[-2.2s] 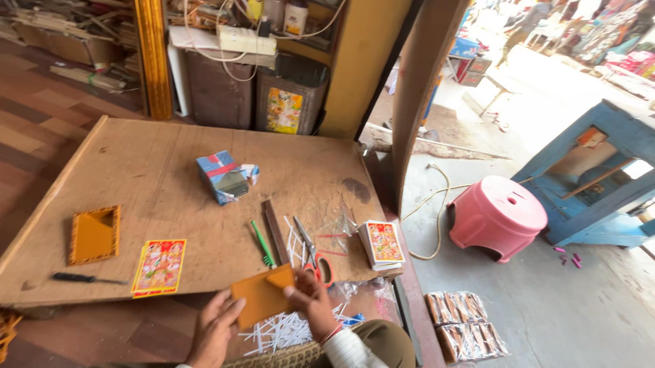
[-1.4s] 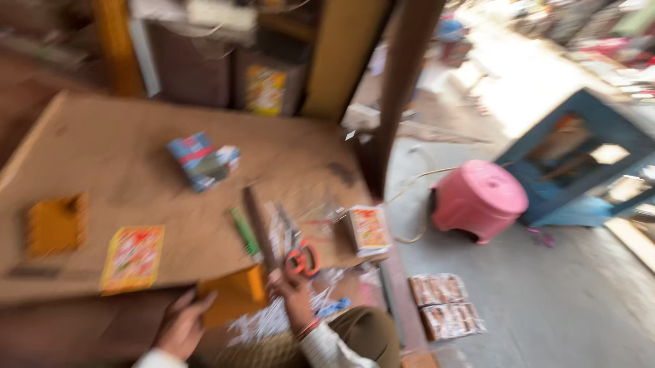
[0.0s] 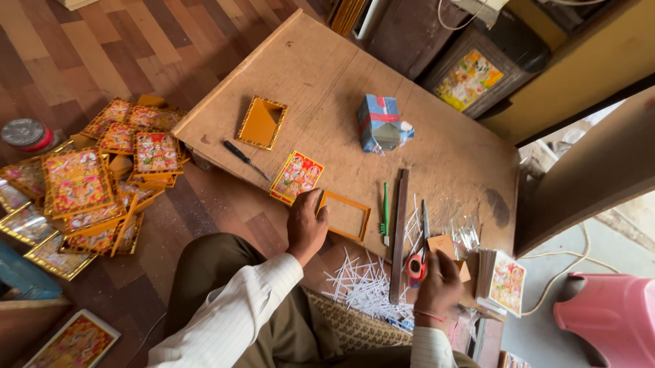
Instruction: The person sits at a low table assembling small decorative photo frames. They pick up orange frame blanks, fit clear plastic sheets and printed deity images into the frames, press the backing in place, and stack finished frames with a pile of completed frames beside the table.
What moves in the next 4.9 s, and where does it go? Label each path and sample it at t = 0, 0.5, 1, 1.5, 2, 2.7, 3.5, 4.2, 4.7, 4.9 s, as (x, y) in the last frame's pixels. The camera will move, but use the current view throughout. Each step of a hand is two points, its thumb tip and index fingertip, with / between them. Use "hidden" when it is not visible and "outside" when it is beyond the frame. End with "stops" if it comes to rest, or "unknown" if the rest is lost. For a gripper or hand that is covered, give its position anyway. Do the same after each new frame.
clear rectangular sheet: hidden (390, 136) (393, 141) (348, 249) (343, 248) (335, 246) (333, 248) (339, 260) (343, 270) (358, 263)
left hand: (325, 209)/(318, 193) (325, 199)/(325, 193) (333, 203)/(333, 201) (336, 197)/(365, 202) (339, 224)/(374, 230) (329, 212)/(365, 226) (326, 206)/(362, 216) (338, 235)/(371, 240) (347, 224)/(379, 243) (353, 229)/(360, 237)
right hand: (433, 255)/(438, 249) (392, 153)/(390, 139) (400, 159)/(396, 150) (348, 260)/(350, 248) (344, 213)/(386, 186) (332, 262)/(343, 231) (356, 281)/(350, 277) (324, 242)/(375, 208) (377, 273)/(381, 262) (383, 272)/(383, 262)

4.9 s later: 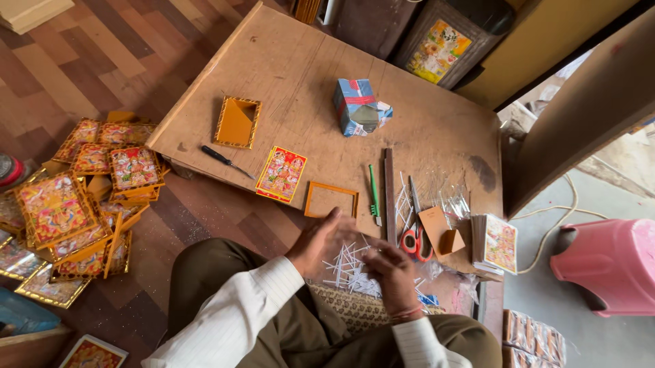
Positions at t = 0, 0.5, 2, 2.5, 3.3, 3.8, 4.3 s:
plain orange open picture frame: (332, 202) (332, 207) (362, 200) (353, 202) (358, 213) (354, 211) (356, 205)
clear rectangular sheet: (350, 245) (412, 215) (370, 207) (355, 204) (358, 213) (354, 211) (356, 203)
left hand: (340, 214)/(349, 221) (320, 193)/(320, 185) (347, 213)/(352, 211) (349, 214)/(353, 214) (342, 197)/(341, 184) (339, 195)/(336, 182) (326, 188)/(329, 184)
right hand: (375, 251)/(374, 241) (419, 226)/(413, 214) (371, 230)/(371, 232) (367, 228)/(363, 236) (379, 227)/(375, 226) (380, 224)/(372, 219) (389, 224)/(376, 217)

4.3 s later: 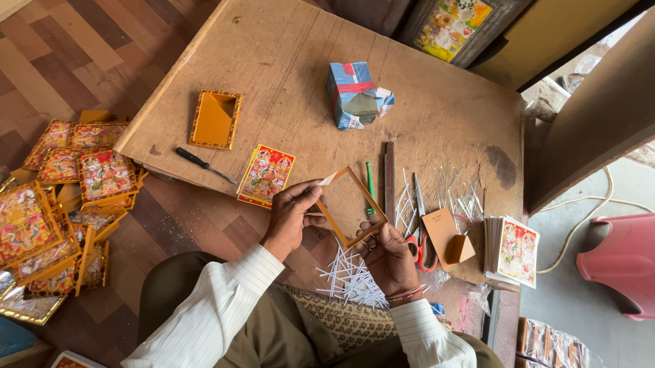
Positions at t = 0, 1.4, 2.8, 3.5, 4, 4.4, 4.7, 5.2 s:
plain orange open picture frame: (350, 208) (326, 213) (326, 202) stops
clear rectangular sheet: (350, 205) hidden (328, 201) hidden hidden hidden hidden hidden
long dark wooden ruler: (390, 199) (390, 199) (396, 204) (350, 216) (347, 229) stops
green-handled glass cutter: (370, 191) (370, 191) (370, 191) (370, 191) (376, 195) (432, 219) (411, 275) (381, 258)
right hand: (388, 229)/(373, 219) (349, 233)/(358, 216) (382, 257)/(399, 244) (333, 273)/(351, 263) (372, 214)/(386, 215) (420, 222)/(415, 224) (400, 263)/(393, 258) (369, 248)/(374, 240)

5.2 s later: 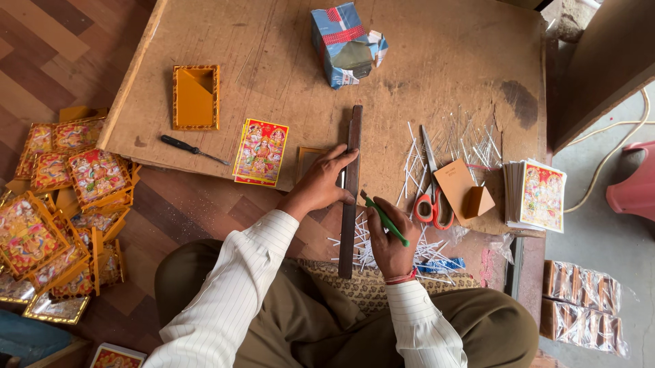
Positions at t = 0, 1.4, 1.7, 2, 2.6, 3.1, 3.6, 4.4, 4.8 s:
clear rectangular sheet: hidden hidden hidden hidden hidden (332, 168) (332, 167) (334, 157) (352, 180)
long dark wooden ruler: (350, 192) (355, 192) (354, 192) (354, 191) (356, 175) (385, 173) stops
green-handled glass cutter: (385, 219) (380, 162) (383, 148) (378, 202) (356, 228) (399, 192) (405, 191) (415, 197) (411, 201)
left hand: (351, 203)/(355, 150) (354, 204)/(359, 149) (354, 204)/(359, 150) (354, 202)/(358, 149) (352, 195)/(351, 141) (343, 188)/(354, 143) (350, 194)/(362, 146) (356, 166)/(334, 110) (343, 155)/(346, 154)
right hand: (374, 209)/(378, 200) (370, 155)/(372, 152) (370, 147)/(370, 147) (368, 194)/(369, 190) (350, 225)/(368, 206) (380, 194)/(380, 190) (381, 196)/(377, 199) (398, 192)/(393, 197) (393, 193)/(389, 199)

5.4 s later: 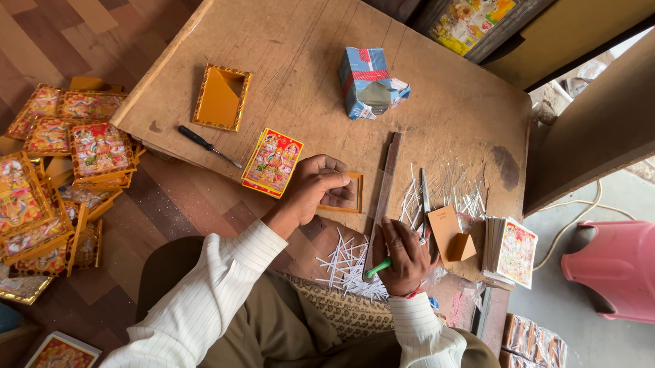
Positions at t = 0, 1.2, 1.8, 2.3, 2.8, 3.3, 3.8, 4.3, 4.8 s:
plain orange open picture frame: (336, 190) (336, 190) (336, 190) (336, 190) (360, 186) (369, 190) (366, 193) (316, 181) (321, 181)
clear rectangular sheet: (358, 200) (357, 212) (359, 193) (335, 189) (358, 188) (367, 191) (333, 185) (308, 180) (315, 178)
long dark wooden ruler: (382, 206) (382, 206) (382, 206) (382, 206) (382, 206) (382, 206) (382, 189) (388, 198) (389, 202)
green-handled glass cutter: (387, 265) (393, 251) (474, 221) (416, 221) (413, 220) (411, 223) (407, 216) (367, 228) (374, 249)
left hand: (345, 177)/(343, 172) (347, 187)/(348, 189) (347, 189)/(353, 171) (336, 171)/(336, 164) (342, 178)/(341, 169) (352, 188)/(354, 178) (345, 193)/(341, 187) (302, 176)/(295, 169) (310, 173)/(300, 169)
right hand: (380, 226)/(386, 217) (386, 226)/(389, 220) (456, 197)/(453, 196) (397, 207)/(393, 202) (395, 207)/(393, 202) (391, 208)/(389, 204) (382, 210)/(380, 205) (359, 237)/(377, 229) (360, 255)/(376, 243)

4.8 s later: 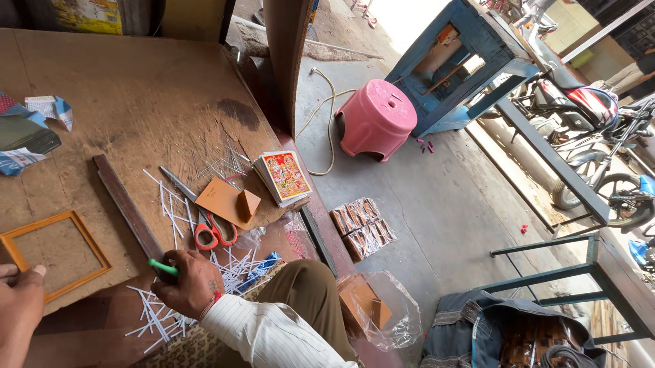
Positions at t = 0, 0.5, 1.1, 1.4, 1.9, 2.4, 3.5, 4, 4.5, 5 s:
long dark wooden ruler: (133, 221) (149, 215) (113, 259) (91, 274) (93, 278) (107, 285) stops
green-handled glass cutter: (167, 268) (195, 261) (167, 312) (137, 334) (136, 334) (210, 264) (122, 269) (92, 212) (88, 195) (120, 253)
left hand: (38, 257)/(18, 263) (60, 250)/(53, 230) (70, 257)/(38, 218) (94, 261)/(53, 218) (104, 276)/(62, 220) (103, 276)/(63, 221) (104, 271)/(64, 219) (104, 277)/(65, 219) (105, 274)/(62, 218) (107, 274)/(68, 221)
right hand: (154, 287)/(166, 261) (175, 278)/(184, 253) (145, 322)/(156, 291) (124, 338)/(134, 301) (113, 339)/(134, 304) (204, 246)/(183, 266) (103, 270)/(100, 258) (72, 217)/(73, 209) (67, 200)/(75, 206) (98, 258)/(100, 261)

